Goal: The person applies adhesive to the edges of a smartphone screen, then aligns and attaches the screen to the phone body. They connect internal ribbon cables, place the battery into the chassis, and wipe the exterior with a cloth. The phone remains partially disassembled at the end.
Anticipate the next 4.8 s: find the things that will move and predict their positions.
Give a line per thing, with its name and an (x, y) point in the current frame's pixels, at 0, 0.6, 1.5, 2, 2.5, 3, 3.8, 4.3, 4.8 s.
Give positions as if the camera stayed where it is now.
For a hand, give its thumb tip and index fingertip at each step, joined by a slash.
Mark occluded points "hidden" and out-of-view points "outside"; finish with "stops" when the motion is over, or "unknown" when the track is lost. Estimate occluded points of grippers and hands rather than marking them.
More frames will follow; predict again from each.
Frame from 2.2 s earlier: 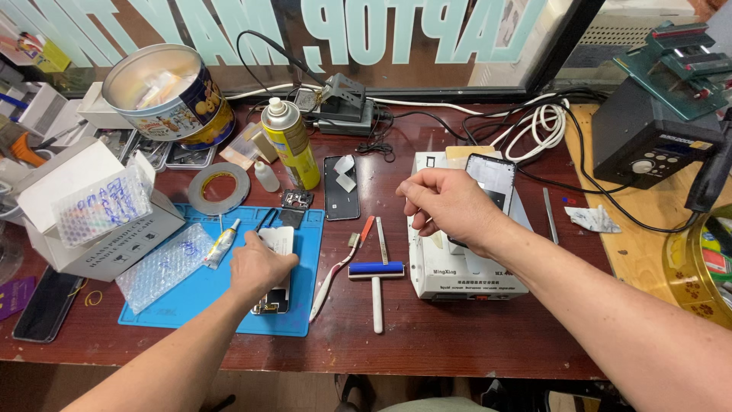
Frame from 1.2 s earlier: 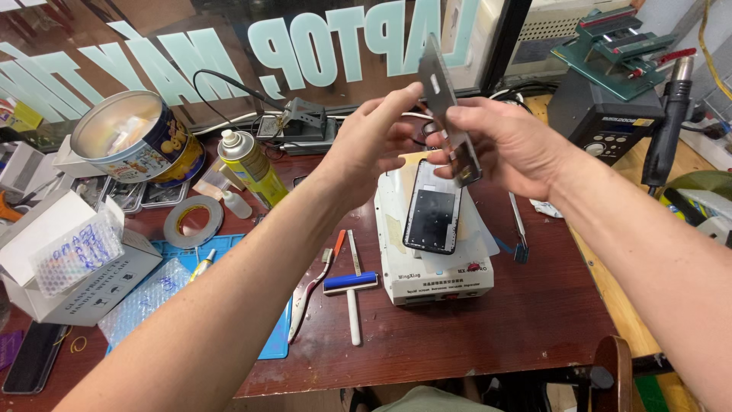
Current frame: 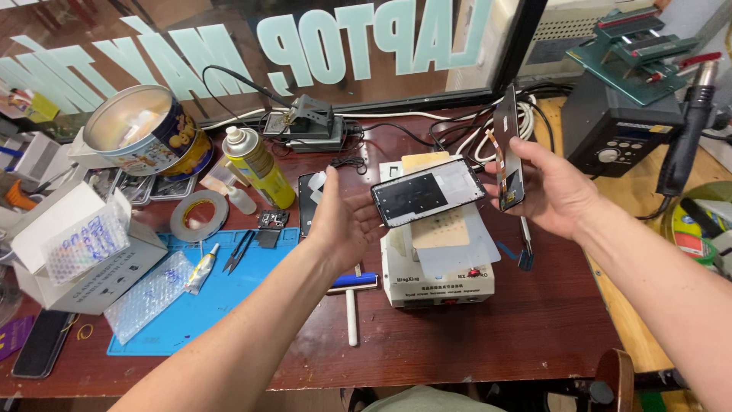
phone screen panel with orange flex cable: (509, 149) (499, 182) (492, 148) (446, 160) (433, 168) (409, 148) stops
black phone chassis with circuit board: (428, 192) (412, 187) (400, 191) (388, 190) (386, 192) (384, 180) (352, 180) (338, 174) (334, 174)
left hand: (330, 168)/(384, 195) (323, 147)/(381, 161) (332, 164)/(379, 164) (320, 159)/(368, 159) (321, 149)/(368, 154) (316, 142)/(366, 149) (325, 154)/(385, 153) (317, 149)/(378, 151) (284, 188)/(344, 195)
right hand: (518, 141)/(498, 155) (514, 169)/(489, 181) (511, 134)/(477, 143) (456, 151)/(449, 148) (441, 144)/(439, 132) (406, 189)/(393, 179) (377, 187)/(370, 178) (341, 227)/(374, 131) (348, 226)/(370, 135)

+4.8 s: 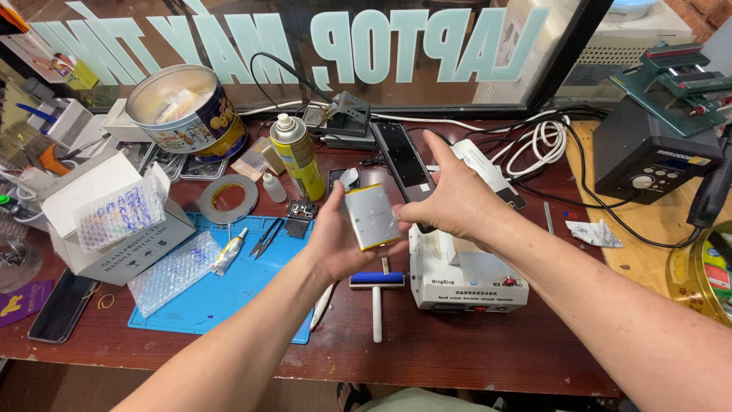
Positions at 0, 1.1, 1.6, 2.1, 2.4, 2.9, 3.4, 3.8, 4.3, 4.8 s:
phone screen panel with orange flex cable: (486, 173) (464, 182) (483, 176) (539, 119) (512, 130) (498, 119) (466, 154) (459, 169) (445, 152) (437, 147)
black phone chassis with circuit board: (405, 167) (399, 178) (402, 178) (404, 163) (408, 157) (400, 144) (404, 141) (412, 143) (430, 151) (430, 151)
flat silver-white phone battery: (373, 216) (283, 257) hidden hidden hidden hidden hidden hidden hidden hidden
left hand: (335, 178)/(393, 192) (353, 139)/(410, 142) (353, 138)/(412, 143) (354, 126)/(418, 127) (356, 116)/(424, 118) (348, 104)/(419, 129) (365, 105)/(408, 128) (377, 106)/(416, 136) (400, 110)/(435, 138) (405, 114)/(437, 143)
right hand: (405, 220)/(431, 133) (446, 161)/(455, 148) (499, 184)/(513, 172) (560, 133)/(528, 126) (545, 132)/(498, 124) (529, 90)/(475, 108) (462, 158)/(447, 141) (452, 169)/(439, 154) (440, 154)/(430, 139) (431, 156)/(429, 133)

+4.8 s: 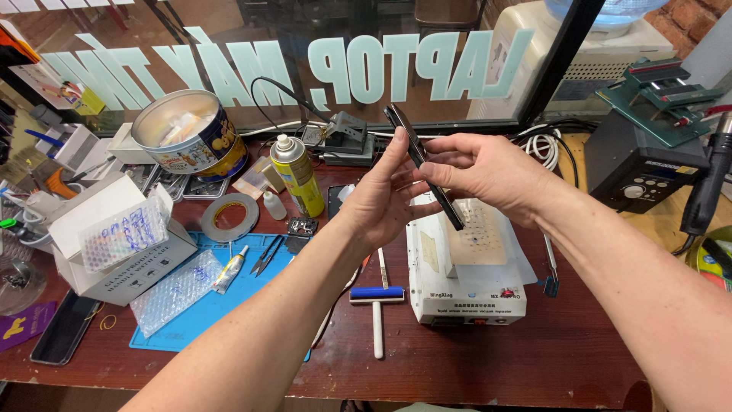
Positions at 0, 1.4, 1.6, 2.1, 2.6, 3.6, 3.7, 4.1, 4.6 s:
phone screen panel with orange flex cable: (428, 164) (396, 150) (394, 151) (398, 168) (417, 173) (398, 177) (396, 177) (397, 174) (406, 180)
black phone chassis with circuit board: (422, 167) (391, 156) (389, 156) (398, 170) (417, 174) (398, 180) (396, 179) (397, 177) (406, 183)
left hand: (396, 133)/(428, 160) (345, 126)/(407, 140) (341, 129)/(406, 141) (389, 155)/(406, 153) (415, 165)/(421, 145) (389, 163)/(401, 163) (386, 164)/(396, 163) (383, 161)/(394, 161) (385, 166)/(397, 170)
right hand: (422, 172)/(421, 150) (411, 204)/(403, 151) (418, 202)/(400, 152) (440, 199)/(417, 148) (436, 161)/(434, 160) (443, 166)/(437, 174) (445, 173)/(438, 175) (439, 186)/(439, 163) (442, 178)/(436, 164)

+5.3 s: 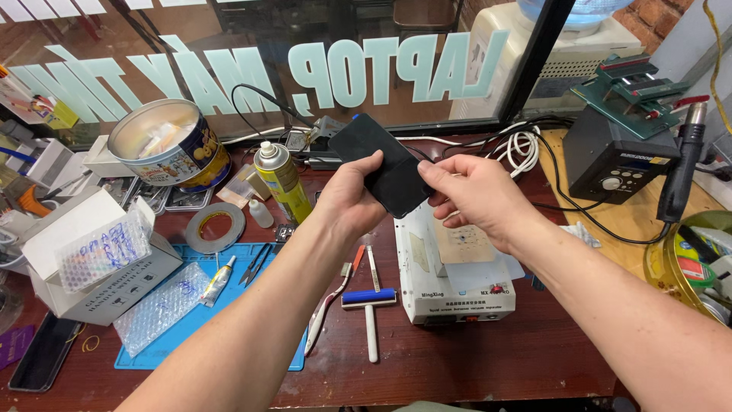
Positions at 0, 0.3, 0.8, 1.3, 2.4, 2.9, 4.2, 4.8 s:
phone screen panel with orange flex cable: (383, 165) (387, 168) (389, 162) (400, 158) hidden hidden hidden hidden
black phone chassis with circuit board: (383, 167) (387, 170) (389, 164) (402, 166) (457, 226) (465, 238) (476, 233) (472, 234)
left hand: (377, 154)/(392, 154) (385, 155)/(394, 152) (386, 151)/(389, 139) (372, 141)/(397, 156) (443, 189)/(440, 201) (461, 228)/(452, 218) (463, 228)/(463, 221) (461, 226)/(460, 213)
right hand: (425, 172)/(423, 182) (416, 187)/(420, 188) (415, 184)/(421, 183) (423, 188)/(431, 173) (499, 195)/(490, 194) (501, 217)/(495, 221) (493, 222)/(484, 213) (491, 231)/(474, 218)

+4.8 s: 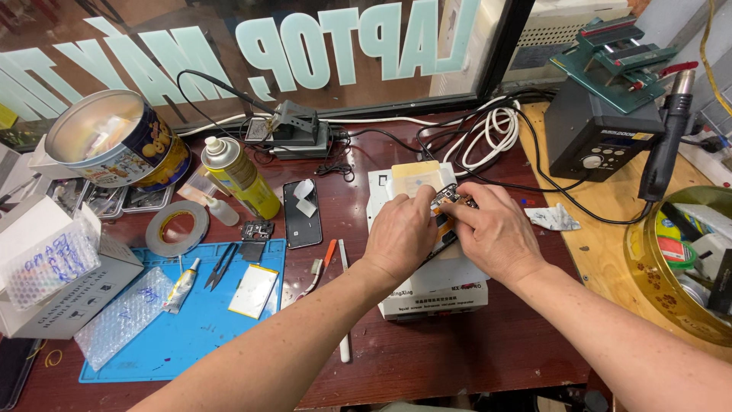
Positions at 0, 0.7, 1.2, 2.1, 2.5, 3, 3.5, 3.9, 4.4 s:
left hand: (430, 216)/(427, 202) (429, 218)/(429, 201) (429, 220)/(426, 205) (426, 221)/(424, 206) (408, 235)/(415, 227) (430, 236)/(433, 212) (451, 246)/(434, 212) (452, 255)/(435, 209) (456, 258)/(434, 215)
right hand: (460, 220)/(443, 207) (459, 219)/(445, 210) (462, 217)/(443, 207) (460, 217)/(442, 205) (462, 216)/(443, 206) (466, 215)/(443, 204) (462, 215)/(444, 202) (458, 213)/(445, 201) (454, 206)/(455, 184)

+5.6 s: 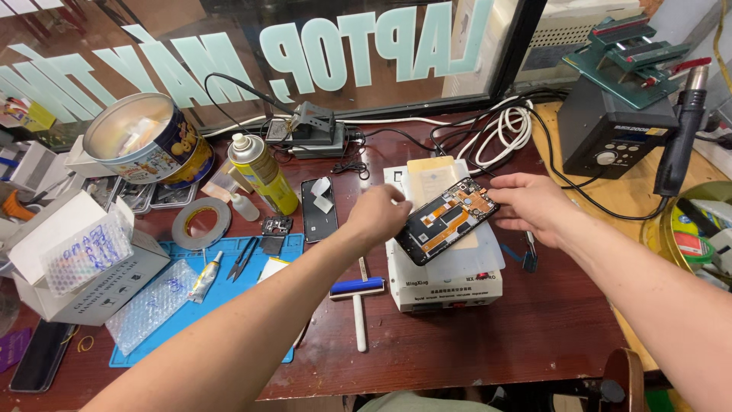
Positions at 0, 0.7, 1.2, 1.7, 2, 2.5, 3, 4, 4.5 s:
black phone chassis with circuit board: (445, 221) (448, 220) (446, 220) (447, 221) (447, 220) (432, 231) (432, 231) (450, 231) (457, 213)
flat silver-white phone battery: (272, 271) (272, 271) (272, 271) (272, 271) (272, 271) (272, 271) (269, 281) (434, 204) (468, 215)
left hand: (413, 205)/(402, 199) (398, 221)/(408, 228) (396, 220)/(407, 228) (407, 227)/(410, 230) (409, 226)/(408, 228) (362, 240)/(359, 237) (284, 290)/(259, 284) (444, 232)/(422, 203) (461, 250)/(435, 227)
right hand: (491, 193)/(488, 185) (487, 191)/(484, 194) (485, 191)/(485, 192) (486, 191)/(486, 193) (486, 184)/(486, 189) (421, 204)/(420, 204) (417, 201)/(419, 198) (480, 176)/(471, 182) (487, 192)/(483, 194)

